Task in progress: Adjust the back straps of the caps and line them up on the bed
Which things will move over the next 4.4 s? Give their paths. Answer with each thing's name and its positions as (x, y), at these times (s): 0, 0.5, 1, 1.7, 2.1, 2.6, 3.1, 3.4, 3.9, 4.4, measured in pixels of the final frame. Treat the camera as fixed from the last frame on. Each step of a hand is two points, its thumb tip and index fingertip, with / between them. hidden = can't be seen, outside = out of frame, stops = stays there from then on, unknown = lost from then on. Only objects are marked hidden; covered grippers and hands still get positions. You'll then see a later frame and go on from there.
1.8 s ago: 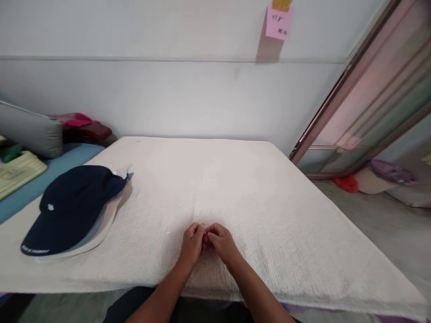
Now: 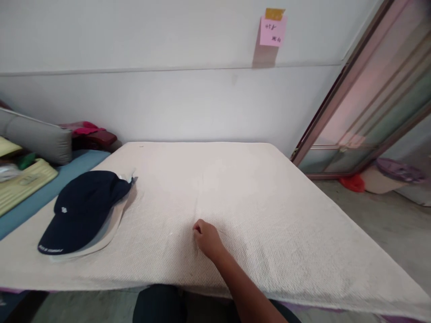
right hand: (197, 232)/(195, 233) (198, 233)/(196, 235) (215, 227)/(215, 236) (201, 224)/(203, 228) (189, 224)/(191, 231) (228, 187)/(215, 200) (247, 188)/(221, 205) (238, 189)/(216, 207) (232, 190)/(213, 207) (209, 195)/(204, 206)

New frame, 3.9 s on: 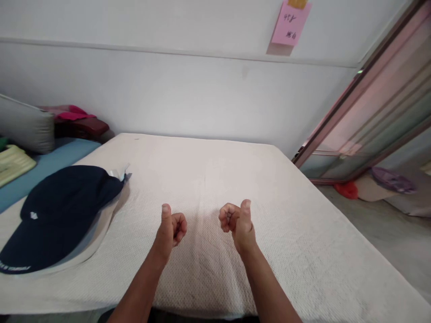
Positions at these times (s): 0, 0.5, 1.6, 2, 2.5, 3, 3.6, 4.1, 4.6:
navy baseball cap: (61, 212) (61, 212) (61, 212) (52, 210) (44, 207) (83, 198) (207, 225) (239, 247) (225, 269)
left hand: (165, 206)/(185, 231) (166, 207)/(169, 220) (81, 222)/(97, 214) (65, 220)/(75, 216) (57, 211)/(65, 205) (131, 207)/(140, 203) (214, 267)/(217, 249) (184, 232)/(187, 230) (181, 241)/(197, 234)
right hand: (248, 201)/(223, 219) (218, 204)/(211, 215) (195, 229)/(190, 231) (193, 231)/(188, 234) (191, 232)/(186, 237) (184, 231)/(181, 236) (236, 205)/(214, 210) unknown

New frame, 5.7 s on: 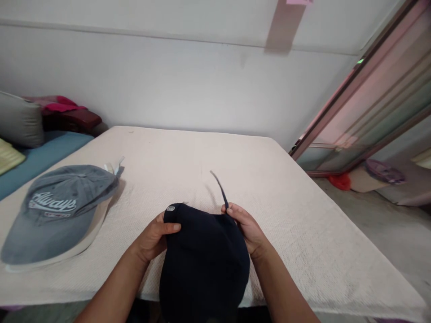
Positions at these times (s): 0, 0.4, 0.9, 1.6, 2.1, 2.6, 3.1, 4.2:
navy baseball cap: (205, 262) (197, 261) (198, 265) (200, 276) (198, 280) (198, 282) (199, 286) (199, 287)
left hand: (181, 227)/(187, 215) (176, 211)/(179, 216) (184, 217)/(188, 209) (197, 219)/(200, 218) (195, 220)/(196, 227) (195, 222)/(195, 228) (198, 229)/(200, 225) (199, 225)/(201, 226)
right hand: (227, 209)/(225, 211) (226, 213)/(224, 212) (234, 207)/(233, 197) (217, 215)/(213, 221) (214, 219)/(215, 229) (209, 224)/(207, 234) stops

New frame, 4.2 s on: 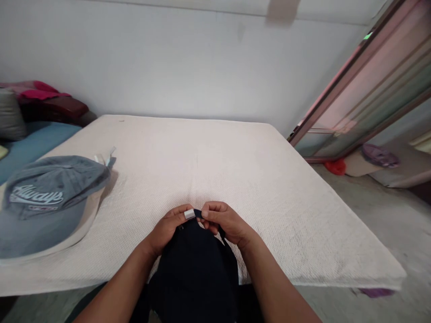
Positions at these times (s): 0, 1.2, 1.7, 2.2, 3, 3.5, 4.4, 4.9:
left hand: (193, 212)/(195, 214) (197, 220)/(199, 223) (196, 218)/(199, 221) (194, 218)/(198, 217) (196, 217)/(197, 223) (198, 218)/(208, 216) (199, 222)/(194, 220) (188, 209)/(188, 219)
right hand: (202, 212)/(204, 220) (204, 217)/(206, 221) (205, 215)/(206, 218) (204, 211)/(205, 214) (204, 216)/(206, 220) (206, 211)/(199, 213) (203, 211)/(204, 210) (206, 211)/(208, 219)

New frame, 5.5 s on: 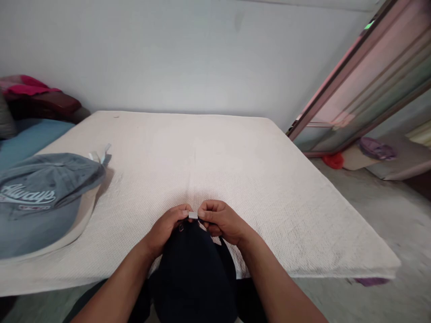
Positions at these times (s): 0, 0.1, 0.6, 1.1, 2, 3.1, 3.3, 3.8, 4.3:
navy baseball cap: (194, 270) (194, 270) (191, 272) (193, 272) (191, 273) (209, 234) (203, 227) (178, 192) (189, 183)
left hand: (189, 211)/(191, 220) (189, 211)/(191, 220) (188, 213)/(186, 221) (191, 217)/(194, 220) (194, 217)/(189, 219) (183, 203)/(191, 202) (175, 195)/(181, 192) (148, 182)/(153, 169) (153, 180)/(156, 169)
right hand: (198, 213)/(203, 218) (199, 212)/(204, 218) (202, 213)/(203, 216) (199, 213)/(199, 211) (195, 216)/(199, 218) (231, 185)/(226, 185) (230, 184)/(225, 187) (217, 208)/(209, 204) (226, 203)/(223, 199)

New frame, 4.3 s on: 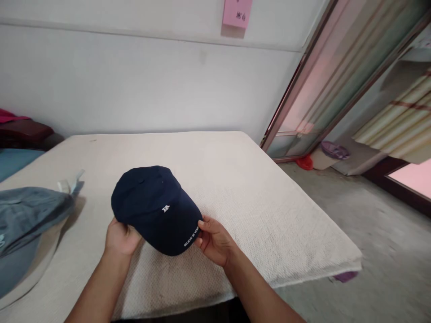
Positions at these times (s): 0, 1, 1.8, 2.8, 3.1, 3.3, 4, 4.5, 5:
navy baseball cap: (156, 207) (249, 159) stops
gray "Always" baseball cap: (24, 229) (24, 229) (24, 229) (20, 235) (19, 237) (20, 228) (170, 246) (173, 265) (177, 270)
left hand: (126, 206)/(129, 193) (164, 218)/(164, 215) (98, 231)/(91, 231) unknown
right hand: (198, 221)/(196, 218) (265, 175)/(265, 173) (198, 214)/(202, 210) (156, 233)/(157, 229) (156, 236)/(156, 232) (152, 237)/(153, 234) (187, 216)/(181, 206) (197, 222)/(183, 228) (195, 209)/(185, 218)

